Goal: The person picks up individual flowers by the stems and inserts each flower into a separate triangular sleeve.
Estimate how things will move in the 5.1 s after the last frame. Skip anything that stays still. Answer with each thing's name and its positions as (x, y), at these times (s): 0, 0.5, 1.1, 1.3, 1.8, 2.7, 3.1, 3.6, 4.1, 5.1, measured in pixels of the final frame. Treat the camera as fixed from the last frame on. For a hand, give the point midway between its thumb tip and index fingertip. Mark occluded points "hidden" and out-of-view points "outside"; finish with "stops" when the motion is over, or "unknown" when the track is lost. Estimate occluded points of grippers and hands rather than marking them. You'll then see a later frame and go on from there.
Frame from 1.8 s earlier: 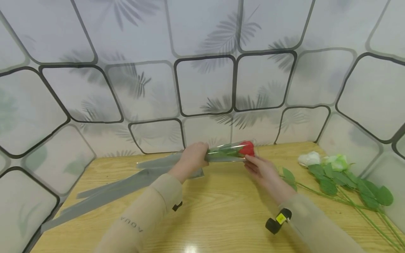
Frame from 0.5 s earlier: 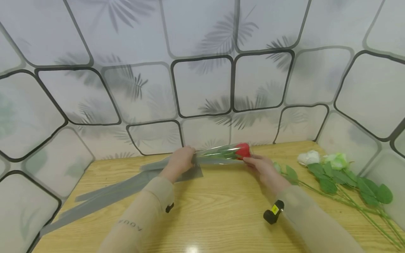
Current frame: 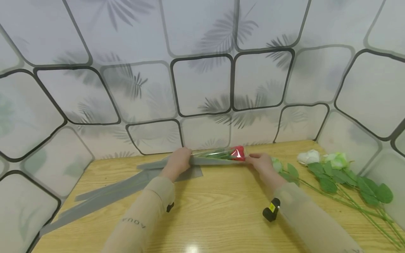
gray translucent triangular sleeve: (134, 187) (134, 187) (134, 187) (134, 187) (134, 187) (152, 185) (152, 185) (151, 185) (153, 186) (146, 191)
left hand: (189, 163) (190, 165) (187, 159) (182, 158) (164, 165) (148, 187) stops
right hand: (248, 157) (247, 157) (248, 153) (245, 152) (232, 154) (196, 177) (184, 182) (173, 183) (175, 182) (183, 178)

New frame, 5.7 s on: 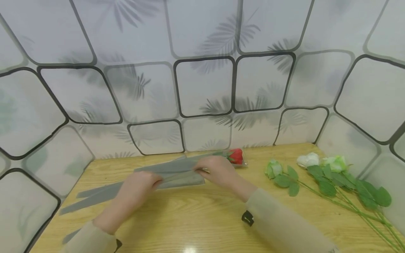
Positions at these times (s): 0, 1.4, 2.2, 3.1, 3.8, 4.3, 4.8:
gray translucent triangular sleeve: (158, 185) (185, 212) (186, 211) (189, 212) (189, 212) (189, 212) (185, 212)
left hand: (160, 184) (177, 212) (181, 204) (178, 214) (203, 224) (202, 222) (223, 214)
right hand: (194, 171) (238, 195) (231, 220) (234, 201) (236, 188) (237, 188) (232, 188)

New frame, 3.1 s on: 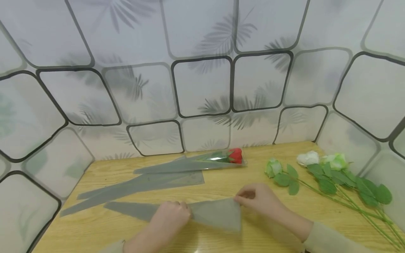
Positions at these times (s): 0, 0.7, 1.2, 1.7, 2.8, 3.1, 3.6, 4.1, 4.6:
gray translucent triangular sleeve: (189, 212) (188, 212) (188, 212) (184, 212) (181, 214) (181, 214) (184, 205) (183, 203) (182, 201)
left hand: (178, 214) (203, 224) (202, 222) (222, 213) (225, 205) (230, 204) (225, 201) (221, 196) (221, 194)
right hand: (234, 200) (235, 187) (236, 188) (231, 187) (227, 196) (229, 195) (234, 194) (233, 198) (227, 207)

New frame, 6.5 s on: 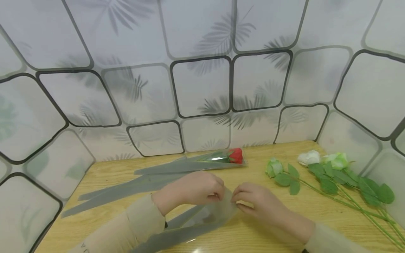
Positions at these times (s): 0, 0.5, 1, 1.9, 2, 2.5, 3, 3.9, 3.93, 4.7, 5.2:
gray translucent triangular sleeve: (187, 224) (183, 213) (182, 215) (183, 218) stops
right hand: (234, 204) (233, 206) (232, 206) (239, 209) (239, 209) (241, 202) (288, 180) (311, 191) (311, 191) (311, 190) (307, 187)

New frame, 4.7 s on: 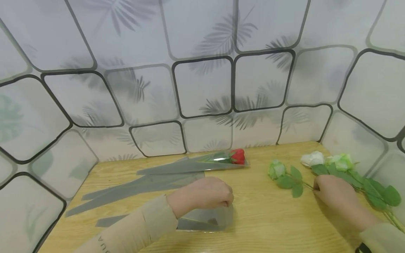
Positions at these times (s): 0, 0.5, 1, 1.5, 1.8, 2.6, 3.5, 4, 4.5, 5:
gray translucent triangular sleeve: (183, 220) (182, 219) (181, 220) (181, 219) (181, 218) (181, 218) (181, 216) (183, 213) stops
pale green rose with leafy stem: (313, 188) (309, 183) (298, 165) (297, 148) (292, 150) (280, 156) (265, 168) (254, 174) (245, 182) (236, 187)
left hand: (225, 204) (225, 204) (223, 202) (223, 201) (223, 201) (223, 200) (225, 197) (226, 193) (227, 191) (228, 190)
right hand: (314, 192) (310, 188) (296, 165) (292, 150) unknown

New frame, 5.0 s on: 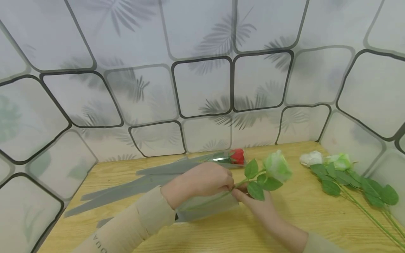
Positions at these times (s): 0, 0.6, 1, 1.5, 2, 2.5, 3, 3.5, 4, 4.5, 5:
pale green rose with leafy stem: (235, 186) (236, 186) (232, 187) (232, 187) (228, 191) (224, 192) (219, 193) (219, 193) (220, 194) (218, 193) (216, 194)
right hand: (234, 188) (238, 183) (237, 185) (256, 171) (248, 176) (241, 178) (239, 182) (253, 171) (246, 173) (243, 172) (236, 179)

